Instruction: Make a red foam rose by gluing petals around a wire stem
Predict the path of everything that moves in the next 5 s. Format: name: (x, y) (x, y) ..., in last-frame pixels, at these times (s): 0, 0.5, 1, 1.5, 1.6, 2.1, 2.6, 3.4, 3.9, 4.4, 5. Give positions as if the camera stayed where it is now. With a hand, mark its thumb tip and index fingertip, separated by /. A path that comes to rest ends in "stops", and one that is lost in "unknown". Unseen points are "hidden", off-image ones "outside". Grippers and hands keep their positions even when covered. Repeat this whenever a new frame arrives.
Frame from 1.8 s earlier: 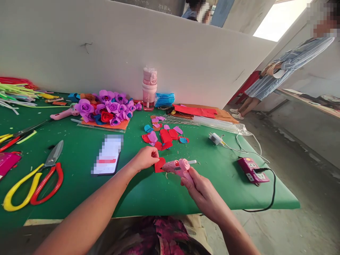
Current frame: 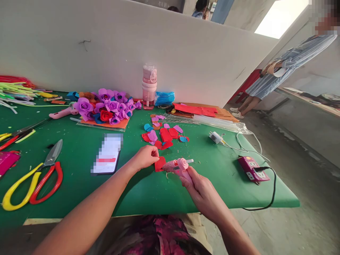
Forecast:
pink hot glue gun: (180, 167) (182, 167) (184, 166) (183, 167) (183, 167) (183, 167) (183, 166) (183, 167) (187, 167) (187, 167) (191, 168)
right hand: (183, 177)/(185, 184) (185, 176)/(184, 180) (187, 176)/(188, 182) (186, 176)/(187, 181) (186, 176)/(187, 181) (184, 176)/(185, 180) (186, 176)/(186, 181) (185, 176)/(186, 182) (189, 176)/(190, 184) (188, 178)/(189, 185) (193, 180)/(191, 186)

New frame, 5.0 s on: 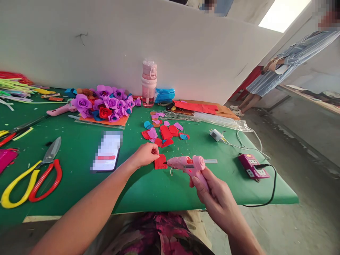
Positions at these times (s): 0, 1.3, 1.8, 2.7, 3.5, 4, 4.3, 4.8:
pink hot glue gun: (191, 165) (199, 162) (201, 146) (204, 149) stops
red foam rose on wire stem: (158, 143) (158, 143) (154, 123) (155, 126) (159, 124) (158, 126) (160, 127) (162, 129)
red foam petal: (160, 162) (161, 162) (159, 143) (158, 143) (168, 131) stops
left hand: (157, 157)/(157, 158) (158, 157)/(157, 158) (157, 137)/(151, 138) (157, 137)/(153, 140) (160, 136)/(159, 136) (163, 138)/(159, 138) (163, 138)/(161, 138) (163, 139)/(161, 139)
right hand: (194, 177)/(191, 183) (204, 169)/(200, 178) (203, 150)/(205, 153) (160, 138)/(159, 142) (173, 129)/(170, 131) (173, 127)/(169, 132) (173, 127)/(167, 132) (172, 128)/(165, 131)

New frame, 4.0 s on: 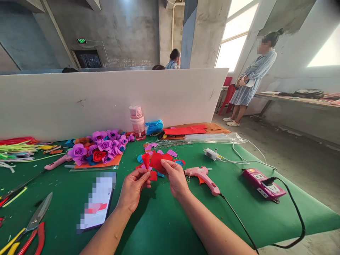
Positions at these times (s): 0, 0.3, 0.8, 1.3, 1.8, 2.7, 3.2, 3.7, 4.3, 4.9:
red foam rose on wire stem: (147, 161) (149, 162) (151, 163) stops

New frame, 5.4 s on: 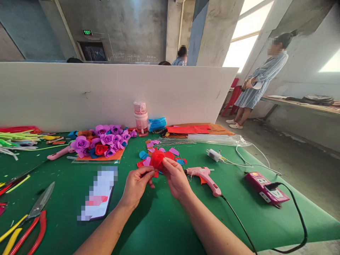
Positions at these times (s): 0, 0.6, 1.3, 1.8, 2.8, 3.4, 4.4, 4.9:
red foam rose on wire stem: (157, 160) (154, 158) (155, 159) (153, 160) (150, 162) (148, 160) stops
red foam petal: (158, 159) (155, 158) (155, 158) (154, 159) (150, 161) (148, 159) stops
left hand: (157, 171)/(158, 170) (156, 169)/(156, 169) (157, 169)/(158, 169) (151, 166)/(150, 165) (151, 167)/(155, 162) (151, 168)/(154, 162) (151, 166)/(152, 161) (150, 166)/(151, 161)
right hand: (162, 160)/(159, 163) (162, 161)/(155, 159) (152, 167)/(153, 162) (151, 168)/(152, 162) (151, 169)/(155, 160) (151, 169)/(155, 162) (156, 162)/(153, 162) (155, 163)/(152, 164)

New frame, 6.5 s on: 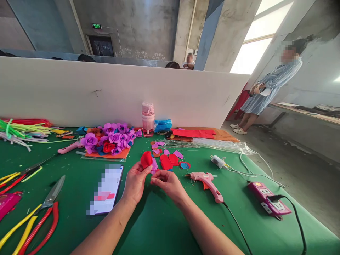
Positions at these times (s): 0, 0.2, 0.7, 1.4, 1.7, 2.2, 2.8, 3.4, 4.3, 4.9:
pink hot glue gun: (207, 180) (207, 180) (207, 180) (206, 180) (212, 174) (183, 180) (178, 179) stops
left hand: (152, 166)/(150, 160) (154, 167)/(153, 162) (155, 169)/(153, 170) (157, 171)/(155, 169) (154, 170)/(154, 168) (157, 173)/(156, 172) stops
right hand: (151, 179)/(152, 178) (154, 176)/(154, 177) (155, 176)/(154, 175) (209, 184)/(215, 191) (213, 187)/(213, 182) (183, 196)/(179, 188) (178, 194)/(174, 182) stops

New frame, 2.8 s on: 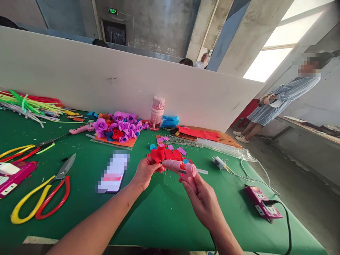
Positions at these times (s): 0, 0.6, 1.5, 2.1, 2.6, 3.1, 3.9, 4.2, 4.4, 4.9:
pink hot glue gun: (184, 170) (184, 169) (183, 168) (183, 169) (186, 168) (187, 168) (191, 165) stops
right hand: (185, 182)/(180, 172) (185, 181)/(180, 172) (184, 182)/(180, 172) (183, 182)/(180, 173) (186, 180)/(183, 172) (186, 180)/(182, 178) (189, 176)/(186, 175) stops

